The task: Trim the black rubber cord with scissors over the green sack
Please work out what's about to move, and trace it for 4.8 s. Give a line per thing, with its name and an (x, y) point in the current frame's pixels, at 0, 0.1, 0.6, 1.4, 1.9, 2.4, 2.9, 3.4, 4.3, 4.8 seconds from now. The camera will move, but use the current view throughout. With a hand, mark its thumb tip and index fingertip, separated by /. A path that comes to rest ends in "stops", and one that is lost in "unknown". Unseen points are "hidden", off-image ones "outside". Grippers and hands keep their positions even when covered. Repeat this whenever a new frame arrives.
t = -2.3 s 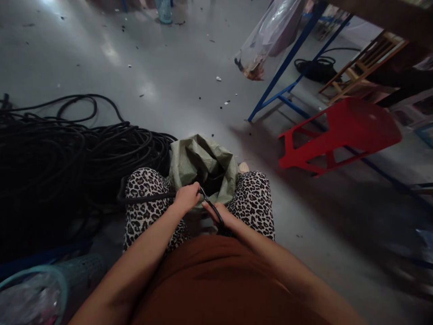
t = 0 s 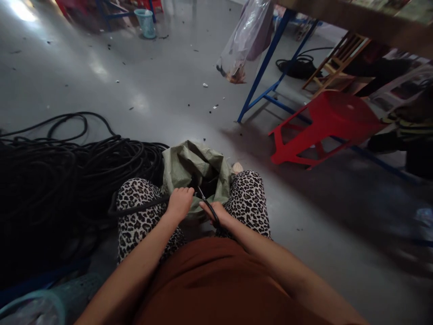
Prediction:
left hand: (191, 196)/(193, 196) (190, 195)/(191, 194) (186, 191)/(189, 190) (188, 192)/(187, 184) (189, 191)/(189, 185) (190, 193)/(190, 188) (190, 194)/(191, 187) (191, 195)/(192, 189) stops
right hand: (198, 203)/(207, 214) (198, 202)/(206, 214) (198, 202)/(199, 212) stops

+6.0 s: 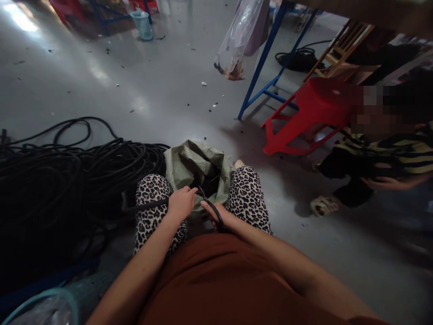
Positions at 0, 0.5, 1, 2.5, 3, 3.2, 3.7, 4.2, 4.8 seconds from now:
right hand: (200, 202)/(207, 214) (201, 204)/(208, 216) (201, 201)/(202, 213) (198, 200)/(199, 212) (198, 199)/(201, 212) (198, 199)/(201, 213) (199, 200)/(203, 213) (198, 203)/(206, 216) (199, 206)/(209, 218)

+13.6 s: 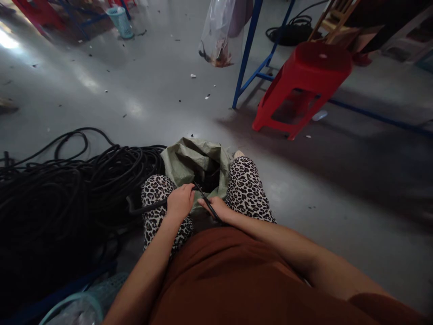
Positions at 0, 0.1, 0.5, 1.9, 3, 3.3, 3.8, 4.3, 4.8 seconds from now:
right hand: (197, 202)/(208, 211) (198, 202)/(209, 211) (198, 202)/(210, 211) (195, 202)/(201, 209) (195, 198)/(200, 208) (196, 199)/(204, 210) (195, 199)/(207, 213) (196, 202)/(205, 212) (196, 201)/(203, 211)

